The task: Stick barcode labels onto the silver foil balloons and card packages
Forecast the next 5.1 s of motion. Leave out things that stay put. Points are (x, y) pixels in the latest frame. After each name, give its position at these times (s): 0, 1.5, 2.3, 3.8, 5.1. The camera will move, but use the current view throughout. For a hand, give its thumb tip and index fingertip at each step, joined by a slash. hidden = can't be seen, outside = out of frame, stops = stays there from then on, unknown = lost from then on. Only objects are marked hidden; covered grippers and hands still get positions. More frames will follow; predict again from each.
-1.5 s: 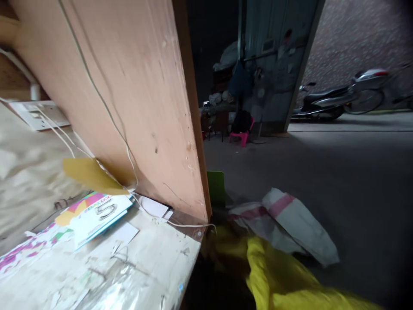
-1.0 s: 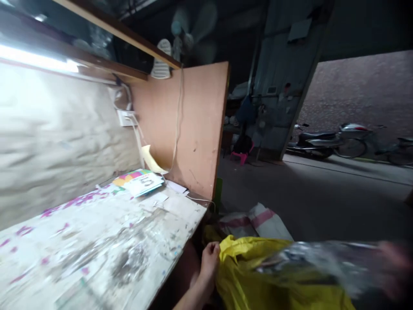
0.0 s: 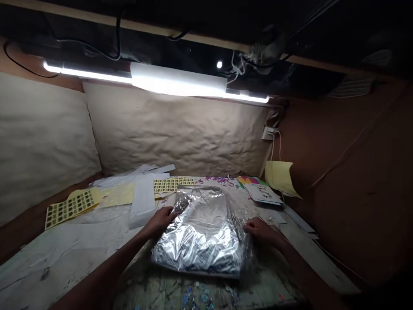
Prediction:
stack of silver foil balloons: (201, 237) (212, 238) (205, 235) (202, 273) (202, 236)
clear plastic wrapping bag: (203, 235) (211, 236) (203, 231) (200, 268) (204, 236)
left hand: (181, 211)/(177, 214) (174, 240)/(175, 246) (174, 230)/(173, 211) (134, 284)/(138, 280) (208, 237)/(211, 232)
right hand: (243, 220)/(252, 228) (242, 198)/(240, 200) (205, 230)/(203, 235) unknown

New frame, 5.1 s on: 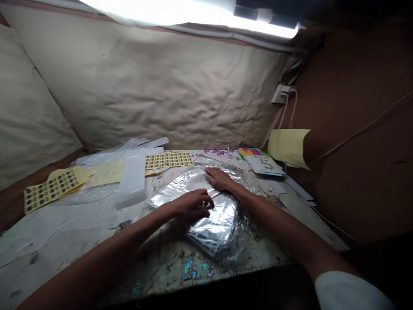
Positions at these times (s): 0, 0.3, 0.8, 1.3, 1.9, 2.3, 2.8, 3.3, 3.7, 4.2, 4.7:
stack of silver foil balloons: (201, 209) (201, 209) (201, 209) (201, 209) (201, 209) (201, 209) (216, 210) (221, 204) (217, 203) (219, 208) (219, 208)
clear plastic wrapping bag: (203, 209) (200, 206) (200, 210) (201, 211) (202, 211) (201, 212) (212, 208) (219, 204) (214, 207) (218, 221) (216, 214)
left hand: (207, 213)/(210, 206) (214, 207)/(213, 209) (206, 204)/(203, 206) (201, 206)/(200, 210) (211, 207)/(209, 206) (213, 209)/(210, 213) (142, 303)/(151, 285) (182, 230)/(180, 211) (207, 216)/(208, 208) (230, 217)/(235, 204) (224, 203)/(231, 193)
right hand: (205, 177)/(203, 170) (206, 176)/(204, 169) (206, 177)/(204, 170) (205, 180)/(202, 172) (205, 180)/(202, 173) (204, 181)/(201, 173) (215, 173)/(211, 172) (198, 248)/(195, 224) (216, 247)/(218, 246) (250, 289)/(249, 297) (250, 239)/(245, 224)

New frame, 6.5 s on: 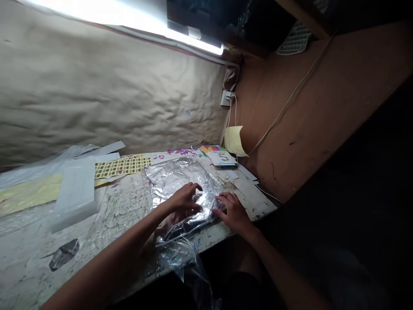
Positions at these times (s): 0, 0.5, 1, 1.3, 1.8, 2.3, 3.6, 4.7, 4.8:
stack of silver foil balloons: (183, 198) (183, 198) (183, 198) (183, 198) (188, 198) (200, 190) (196, 194) (190, 209) (190, 209)
clear plastic wrapping bag: (183, 205) (183, 202) (183, 204) (190, 201) (191, 201) (203, 190) (199, 194) (203, 214) (200, 215)
left hand: (202, 211)/(201, 193) (200, 225)/(204, 193) (204, 200)/(207, 201) (207, 187)/(210, 183) (199, 167)/(201, 168) (193, 161)/(197, 161) (157, 166)/(152, 166) (216, 207)/(223, 201) (221, 211)/(223, 204)
right hand: (216, 208)/(215, 197) (210, 213)/(198, 212) (217, 209)/(221, 212) (215, 180)/(218, 184) (215, 207)/(220, 206) (241, 211)/(247, 220) (219, 206)/(212, 202) (243, 204)/(241, 195) (235, 200)/(236, 195)

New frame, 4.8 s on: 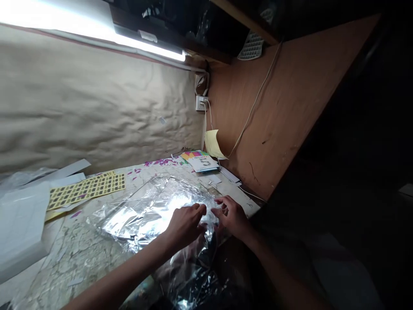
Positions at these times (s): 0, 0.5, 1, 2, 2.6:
left hand: (200, 224)/(203, 215) (198, 224)/(198, 223) (197, 224)/(199, 219) (194, 207)/(194, 210) (195, 206)/(196, 195)
right hand: (215, 210)/(215, 203) (216, 200)/(216, 203) (206, 205)/(209, 194) (243, 187)/(243, 191) (226, 228)/(225, 218)

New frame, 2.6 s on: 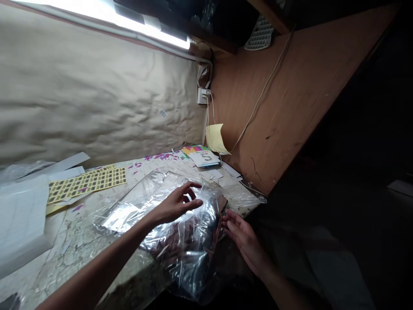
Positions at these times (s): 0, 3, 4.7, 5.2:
stack of silver foil balloons: (171, 224) (176, 222) (138, 216) (138, 210)
right hand: (230, 221)/(228, 211) (195, 187)/(196, 181) (194, 170)/(203, 174) (154, 252)/(151, 245)

